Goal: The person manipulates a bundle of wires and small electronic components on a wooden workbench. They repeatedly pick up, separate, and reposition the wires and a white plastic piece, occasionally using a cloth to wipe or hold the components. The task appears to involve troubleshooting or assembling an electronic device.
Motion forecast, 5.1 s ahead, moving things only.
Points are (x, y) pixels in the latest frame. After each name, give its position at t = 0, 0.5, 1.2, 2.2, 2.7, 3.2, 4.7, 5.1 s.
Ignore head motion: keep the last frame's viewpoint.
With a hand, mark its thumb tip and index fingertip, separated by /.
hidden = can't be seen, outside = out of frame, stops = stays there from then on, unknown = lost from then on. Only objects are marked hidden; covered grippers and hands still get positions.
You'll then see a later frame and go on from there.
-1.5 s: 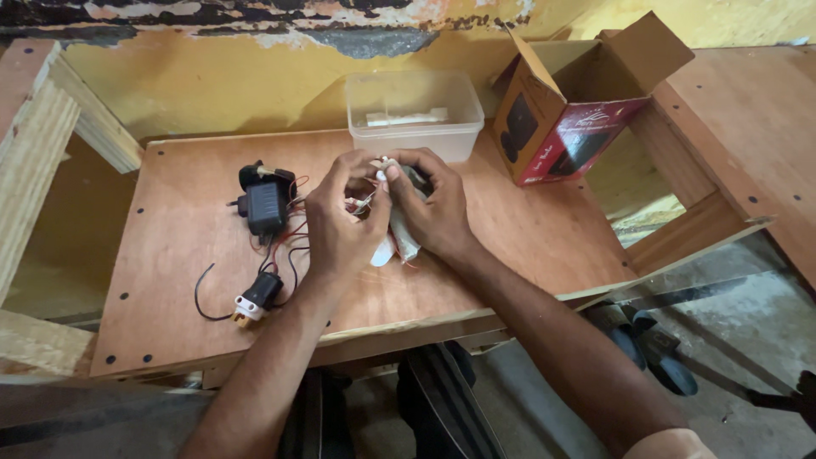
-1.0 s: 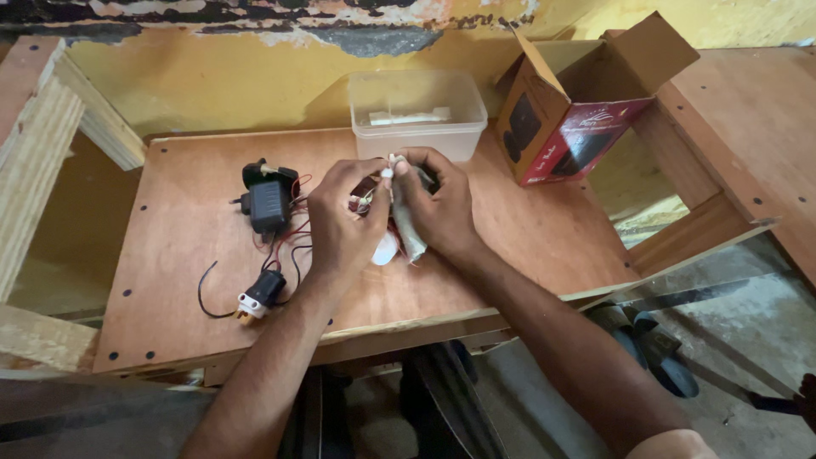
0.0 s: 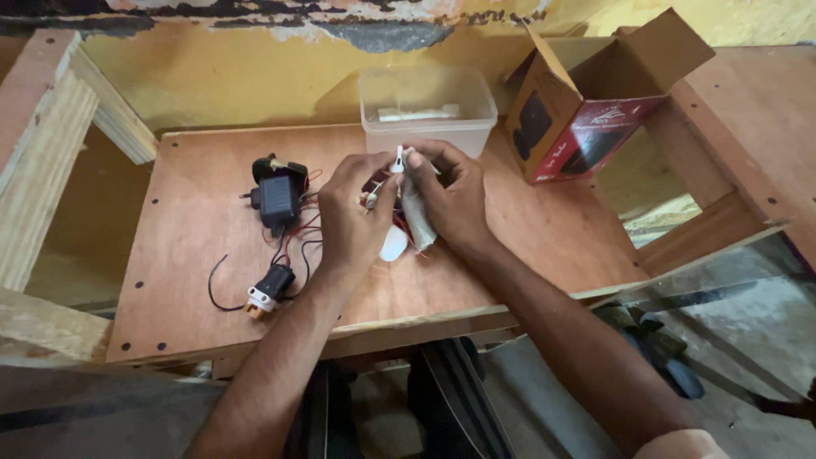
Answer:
right hand: (412, 159)/(404, 151) (407, 166)/(412, 138) (410, 162)/(418, 140) (404, 166)/(407, 147) (409, 165)/(411, 153) (408, 165)/(408, 153) (409, 163)/(412, 151) (410, 161)/(426, 141)

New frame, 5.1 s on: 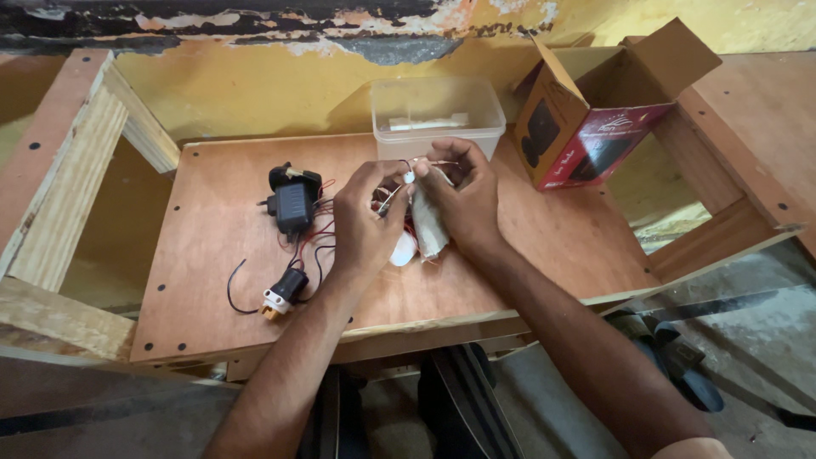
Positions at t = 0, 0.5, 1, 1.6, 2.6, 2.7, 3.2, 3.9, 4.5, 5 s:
left hand: (409, 188)/(404, 168) (404, 192)/(394, 162) (402, 191)/(396, 161) (407, 197)/(400, 163) (406, 186)/(402, 167) (408, 186)/(401, 168) (399, 180)/(396, 163) (400, 173)/(398, 168) (405, 181)/(401, 166) (402, 184)/(405, 165)
right hand: (421, 167)/(436, 147) (412, 176)/(417, 162) (424, 165)/(434, 154) (428, 166)/(430, 151) (427, 165)/(408, 164) (433, 163)/(409, 159) (416, 175)/(414, 160) (419, 173)/(424, 163) (417, 176)/(418, 165) (418, 174)/(416, 166)

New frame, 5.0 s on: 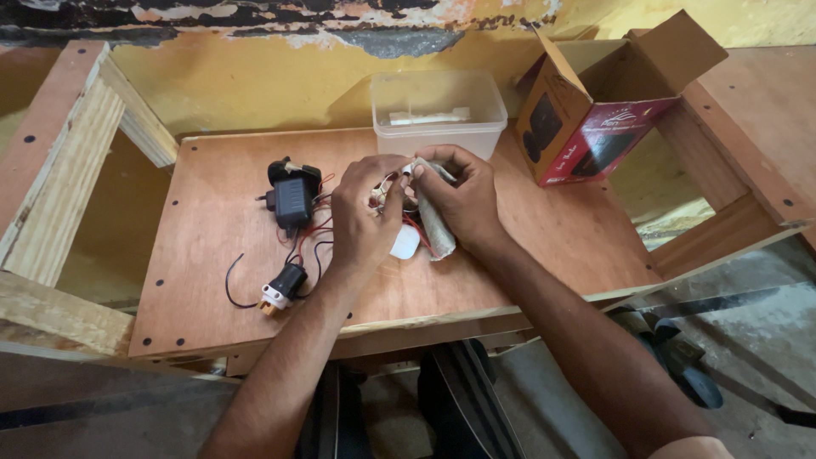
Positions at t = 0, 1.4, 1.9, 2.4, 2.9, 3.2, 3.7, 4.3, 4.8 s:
white wireless earbud: (408, 170) (405, 167) (406, 166) (403, 166) (401, 164) (401, 166) (405, 164) (402, 101) hidden
left hand: (402, 178)/(405, 159) (393, 171)/(400, 157) (396, 178)/(398, 156) (398, 175)/(394, 156) (403, 178)/(392, 157) (401, 177)/(393, 153) (401, 174)/(395, 155) (390, 92)/(397, 66) (344, 168)/(347, 148)
right hand: (418, 169)/(416, 160) (410, 177)/(416, 163) (411, 176)/(410, 163) (423, 161)/(427, 148) (412, 169)/(407, 157) (413, 167)/(411, 157) (418, 164)/(419, 154) (414, 164)/(416, 154) (428, 156)/(423, 148)

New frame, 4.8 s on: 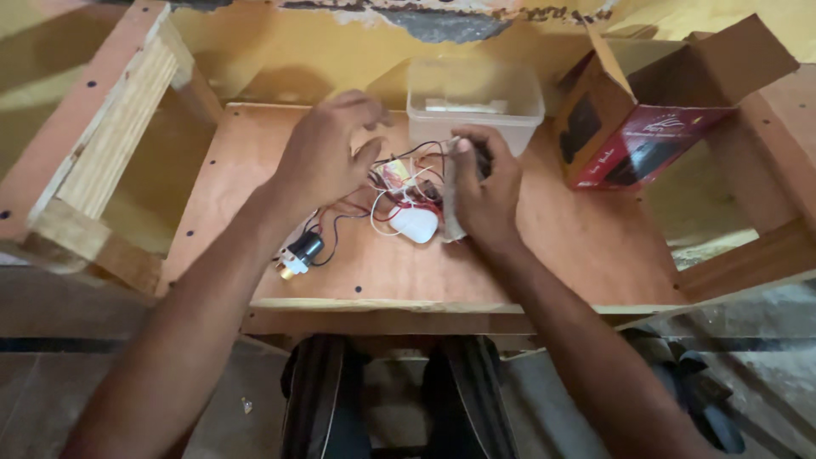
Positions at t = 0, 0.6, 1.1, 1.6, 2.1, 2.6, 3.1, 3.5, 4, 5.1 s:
grey-white cloth: (451, 198) (490, 182) (508, 212) (499, 216) (501, 213) (505, 213) (507, 214) (507, 213) (507, 213) (470, 178)
black power adapter: (321, 171) (321, 171) (321, 171) (305, 180) (284, 182) (284, 185) stops
tangle of white, red and black wires: (403, 182) (403, 182) (403, 182) (403, 182) (403, 182) (403, 182) (417, 184) (414, 184) (433, 184) (435, 183)
left hand: (378, 145)/(382, 125) (405, 232)/(415, 216) (243, 191)/(242, 174) (321, 191)/(296, 144) (298, 203)/(276, 143) (330, 140)/(331, 111) (379, 156)/(388, 156) (375, 137)/(381, 131) (426, 164)/(420, 162) (440, 170)/(437, 152)
right hand: (462, 143)/(458, 135) (522, 120)/(510, 112) (509, 160)/(502, 154) (493, 163)/(490, 157) (494, 160)/(492, 156) (496, 160)/(496, 157) (501, 158)/(499, 156) (501, 158)/(501, 157) (501, 158)/(501, 156) (455, 167)/(459, 146)

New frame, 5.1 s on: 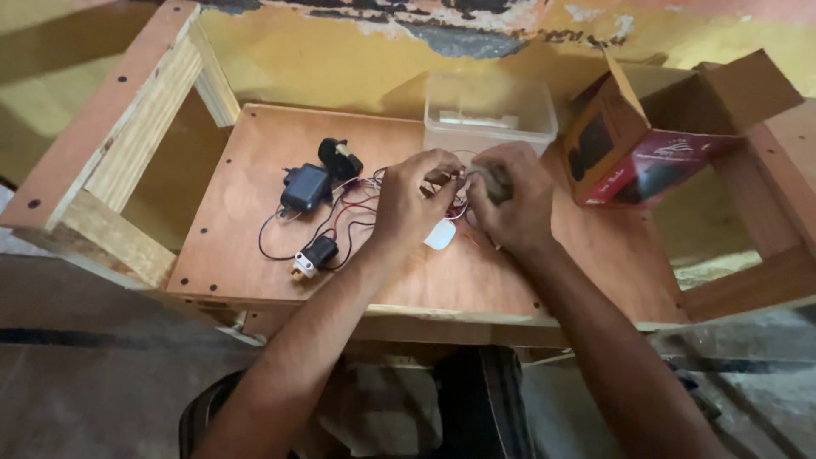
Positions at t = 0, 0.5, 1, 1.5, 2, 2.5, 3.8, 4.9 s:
grey-white cloth: (490, 189) (494, 193) (488, 199) (487, 212) (492, 198) (488, 203) (485, 207) (485, 211)
right hand: (475, 177)/(481, 157) (479, 172)/(487, 160) (473, 176)/(474, 167) (494, 167)/(486, 164) (481, 170)/(484, 158) stops

